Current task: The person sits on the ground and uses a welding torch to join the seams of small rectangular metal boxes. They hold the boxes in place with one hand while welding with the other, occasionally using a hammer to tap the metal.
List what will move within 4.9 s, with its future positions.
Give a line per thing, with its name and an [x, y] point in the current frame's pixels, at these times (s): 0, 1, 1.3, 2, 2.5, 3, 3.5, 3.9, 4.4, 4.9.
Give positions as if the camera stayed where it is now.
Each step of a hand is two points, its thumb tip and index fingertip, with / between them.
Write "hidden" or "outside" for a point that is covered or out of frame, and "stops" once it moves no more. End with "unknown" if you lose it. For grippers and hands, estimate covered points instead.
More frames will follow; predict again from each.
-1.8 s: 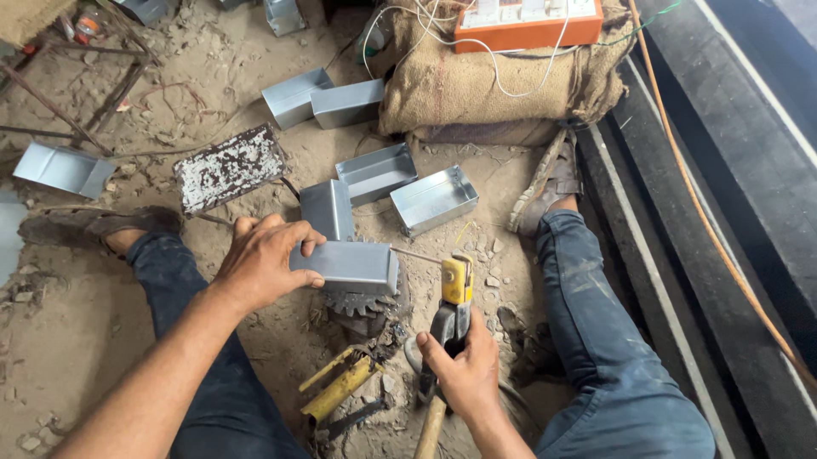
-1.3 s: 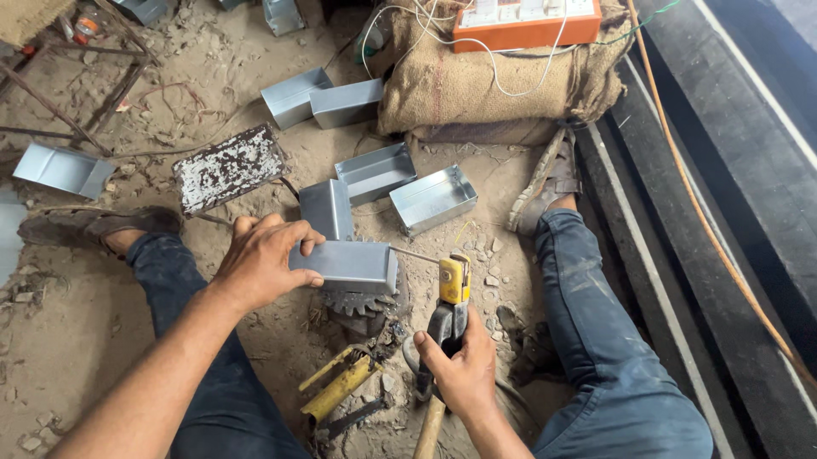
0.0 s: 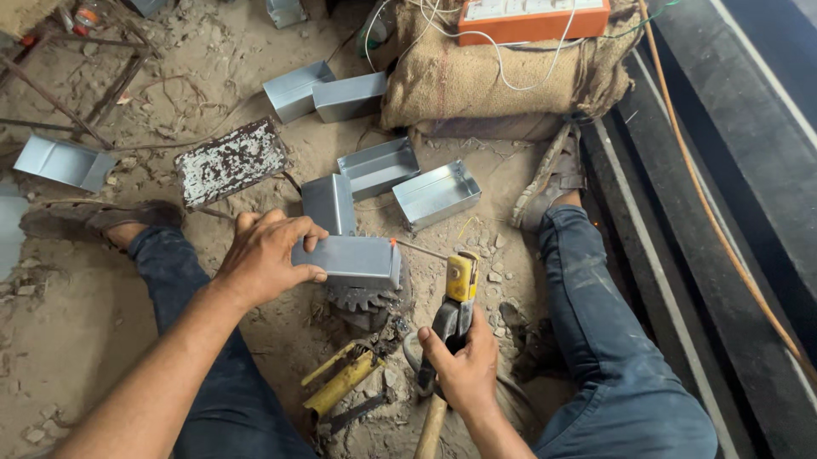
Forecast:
yellow and black welding electrode holder: [456, 306] [473, 324] [463, 325] [454, 325] [453, 326] [454, 325] [454, 324] [454, 325] [472, 331] [474, 332]
left hand: [324, 282]/[311, 249] [323, 283]/[318, 248] [324, 287]/[311, 230] stops
right hand: [422, 329]/[446, 323] [438, 346]/[461, 336] [431, 349]/[457, 342] [424, 351]/[449, 337] [424, 353]/[448, 335] [426, 352]/[447, 328] [423, 348]/[451, 337] [425, 354]/[447, 336] [438, 352]/[461, 334] [440, 358]/[461, 343]

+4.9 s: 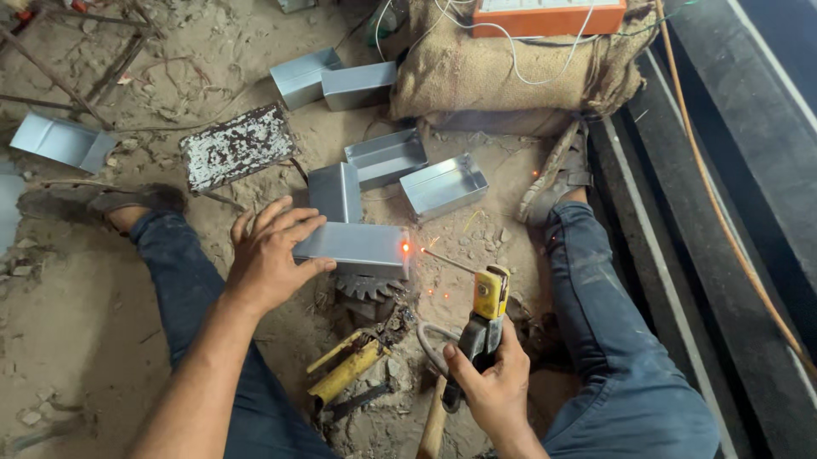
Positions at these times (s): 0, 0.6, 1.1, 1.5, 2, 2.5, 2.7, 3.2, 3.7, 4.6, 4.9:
rectangular galvanized metal box: [351, 247] [352, 249] [353, 248] [353, 247] [354, 247] [351, 254] [351, 259] [348, 312] [355, 286] [337, 257] [344, 258]
yellow and black welding electrode holder: [484, 323] [468, 328] [466, 330] [467, 329] [494, 320] [515, 311] [522, 309] [519, 313] [520, 311] [514, 315] [506, 318]
left hand: [333, 268]/[321, 222] [336, 271]/[323, 224] [336, 269]/[324, 223] [337, 269]/[323, 222] [339, 266]/[326, 218] [328, 269]/[344, 223] [317, 294]/[315, 240] [319, 354]/[282, 281] [330, 320]/[318, 262] [330, 260]/[322, 252] [343, 260]/[338, 258]
right hand: [450, 347]/[471, 333] [436, 356]/[459, 339] [436, 357]/[458, 342] [438, 359]/[458, 345] [458, 341]/[480, 332] [476, 329]/[498, 320] [482, 325]/[503, 319] [478, 331]/[501, 323] [476, 329]/[500, 320] [468, 333]/[495, 322] [464, 338]/[491, 323]

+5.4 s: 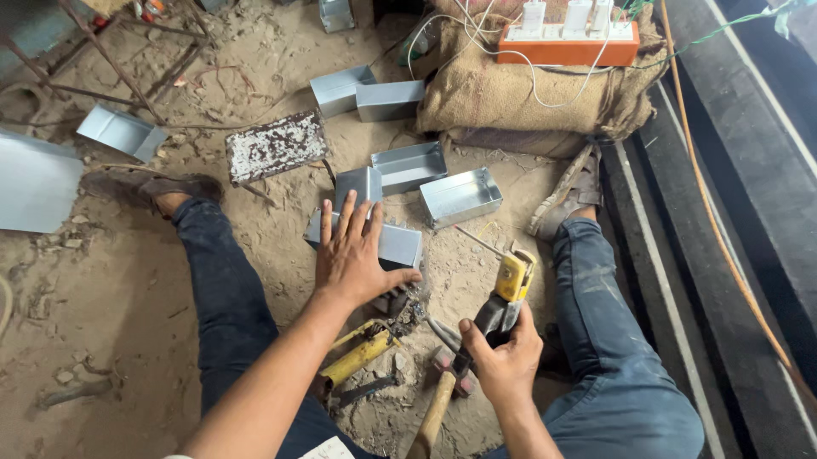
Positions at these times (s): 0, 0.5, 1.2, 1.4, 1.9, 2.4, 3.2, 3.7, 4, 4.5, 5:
yellow and black welding electrode holder: [504, 303] [488, 310] [468, 317] [467, 320] [466, 321] [467, 319] [468, 311] [469, 312] [488, 311] [488, 313] [474, 316]
left hand: [420, 280]/[374, 200] [418, 271]/[380, 209] [420, 270]/[384, 212] [419, 269]/[383, 211] [419, 270]/[385, 212] [421, 270]/[385, 213] [420, 269]/[386, 213] [405, 258]/[389, 208] [417, 270]/[385, 213] [418, 274]/[385, 216] [419, 280]/[378, 207]
right hand: [466, 321]/[488, 311] [449, 331]/[471, 316] [432, 338]/[456, 321] [434, 342]/[458, 322] [432, 343]/[456, 327] [435, 341]/[459, 328] [436, 328]/[462, 323] [437, 331]/[459, 324] [451, 326]/[476, 316] [451, 331]/[472, 319] [442, 338]/[465, 326]

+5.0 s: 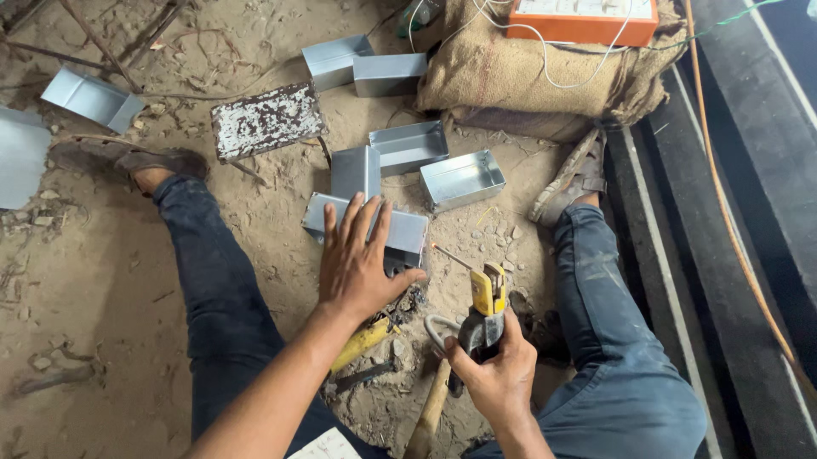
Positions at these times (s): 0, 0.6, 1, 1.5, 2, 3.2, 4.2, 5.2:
left hand: [426, 277]/[382, 199] [368, 322]/[339, 274] [357, 319]/[338, 271] [354, 306]/[338, 268] [361, 308]/[345, 275] [371, 311]/[365, 248] [362, 307]/[357, 248] [359, 317]/[351, 249]
right hand: [451, 340]/[475, 327] [441, 344]/[463, 329] [443, 344]/[464, 334] [454, 348]/[476, 331] [455, 329]/[479, 321] [451, 329]/[472, 315] [459, 332]/[483, 322] [444, 334]/[462, 316]

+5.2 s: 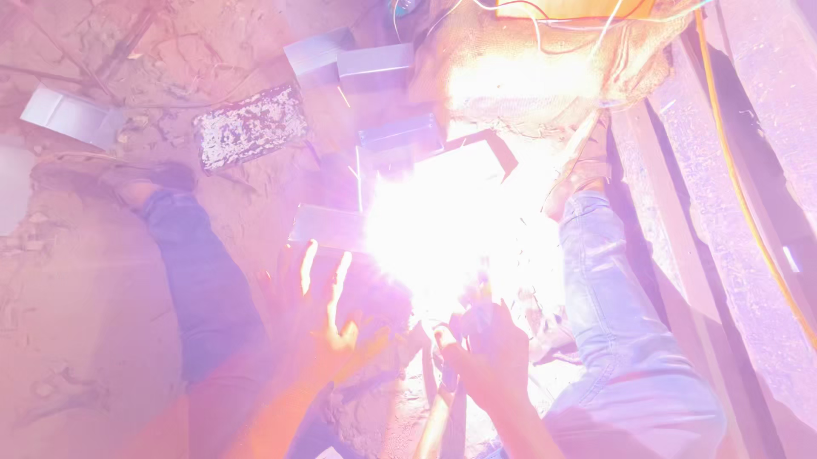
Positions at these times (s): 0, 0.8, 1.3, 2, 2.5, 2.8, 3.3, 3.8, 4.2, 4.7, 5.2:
yellow and black welding electrode holder: [480, 312] [485, 314] [477, 318] [502, 305] [474, 291] [472, 291] [473, 290] [504, 282] [508, 287] [515, 293] [523, 287]
left hand: [355, 320]/[342, 252] [355, 313]/[343, 253] [356, 311]/[344, 253] [354, 310]/[343, 251] [359, 318]/[353, 253] [358, 320]/[352, 254] [358, 316]/[350, 256] [359, 312]/[349, 254] [358, 309]/[351, 253] [352, 210]/[359, 216] [369, 235]/[367, 219]
right hand: [442, 335]/[461, 315] [451, 344]/[477, 331] [445, 349]/[468, 335] [463, 328]/[485, 321] [440, 313]/[464, 311] [437, 316]/[462, 309] [442, 317]/[462, 296] [461, 300]/[487, 292] [467, 307]/[491, 300] [472, 309]/[496, 297] [480, 309]/[504, 294]

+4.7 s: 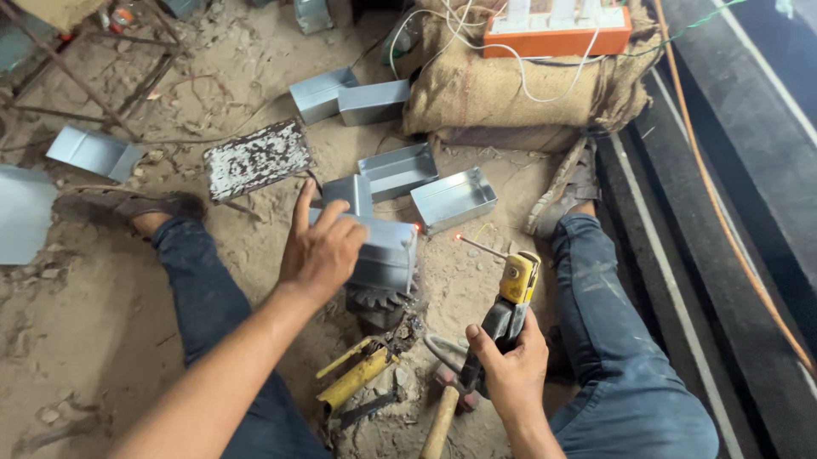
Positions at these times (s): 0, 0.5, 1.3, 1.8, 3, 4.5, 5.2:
rectangular galvanized metal box: [364, 251] [360, 254] [363, 269] [371, 262] stops
yellow and black welding electrode holder: [511, 305] [518, 299] [500, 302] [495, 303] [476, 311] [472, 304] [474, 304]
left hand: [353, 226]/[360, 233] [370, 250]/[368, 235] [378, 251]/[382, 241] [376, 285]/[383, 236] [364, 289]/[367, 228] [368, 285]/[365, 235] [367, 285]/[364, 234]
right hand: [469, 321]/[493, 310] [477, 320]/[500, 306] [464, 327]/[488, 322] [455, 328]/[479, 322] [442, 336]/[468, 322] [438, 327]/[467, 319] [439, 328]/[466, 317]

